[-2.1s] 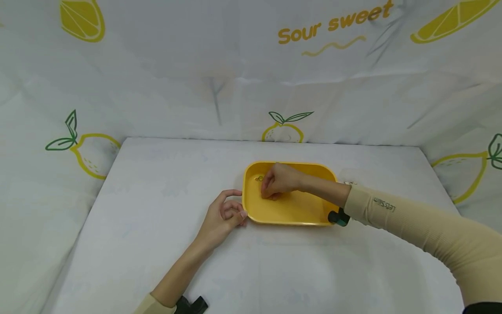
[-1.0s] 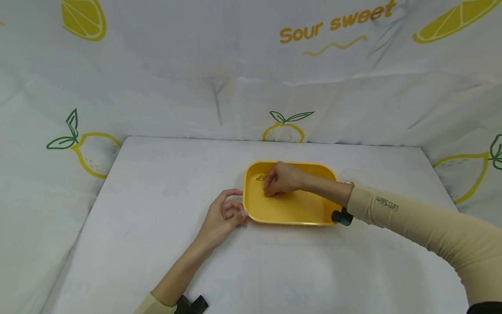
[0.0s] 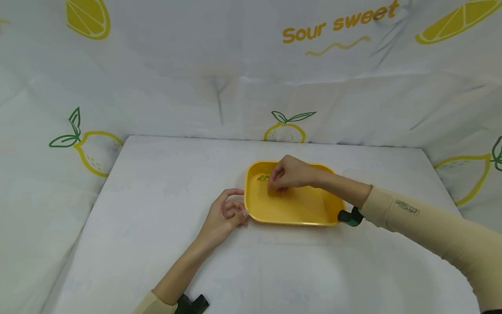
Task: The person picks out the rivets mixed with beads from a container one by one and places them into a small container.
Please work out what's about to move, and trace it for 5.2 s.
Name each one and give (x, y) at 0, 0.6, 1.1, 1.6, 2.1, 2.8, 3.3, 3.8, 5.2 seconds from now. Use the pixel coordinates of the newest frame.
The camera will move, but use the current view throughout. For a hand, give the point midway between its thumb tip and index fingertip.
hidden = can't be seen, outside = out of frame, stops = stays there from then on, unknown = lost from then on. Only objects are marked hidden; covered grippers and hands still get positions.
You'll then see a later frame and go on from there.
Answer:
small metal rivet: hidden (272, 178) (284, 171) (302, 158) (333, 157) (364, 169) (362, 182) (360, 183) hidden
right hand: (277, 188) (280, 177) (291, 170) (311, 161) (344, 161) (376, 174) (372, 181) (370, 184) (347, 171)

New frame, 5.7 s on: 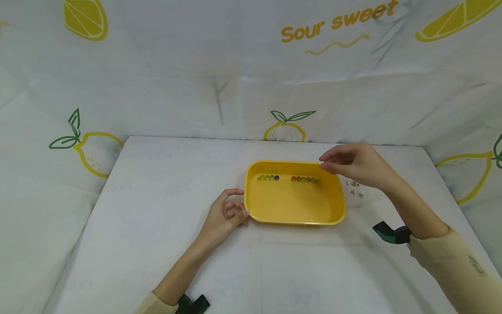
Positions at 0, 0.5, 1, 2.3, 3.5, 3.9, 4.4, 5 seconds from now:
right hand: (328, 167) (305, 166) (283, 169) (262, 180) (263, 185) (264, 188) (267, 192) (269, 195)

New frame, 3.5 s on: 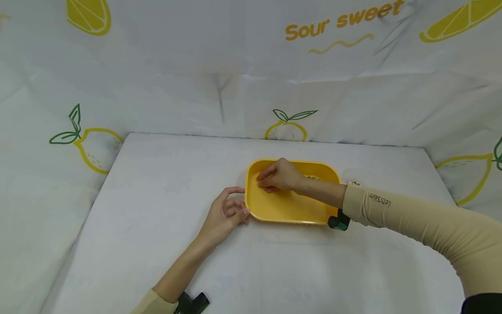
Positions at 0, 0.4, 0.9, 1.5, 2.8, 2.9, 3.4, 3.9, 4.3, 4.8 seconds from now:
right hand: (264, 184) (265, 187) (268, 191) (269, 194) (270, 193) (270, 193) (272, 194) (273, 196) (273, 190) (274, 179)

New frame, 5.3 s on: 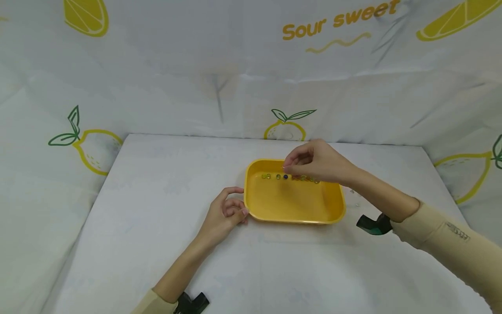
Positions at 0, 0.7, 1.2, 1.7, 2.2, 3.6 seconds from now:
small metal rivet: (284, 169) (324, 164) (344, 161) (360, 169) (363, 177) hidden
left hand: (253, 203) (252, 203) (252, 203) (252, 202) (252, 203) (241, 187)
right hand: (292, 172) (333, 167) (355, 164) (371, 173) (374, 180) (376, 162)

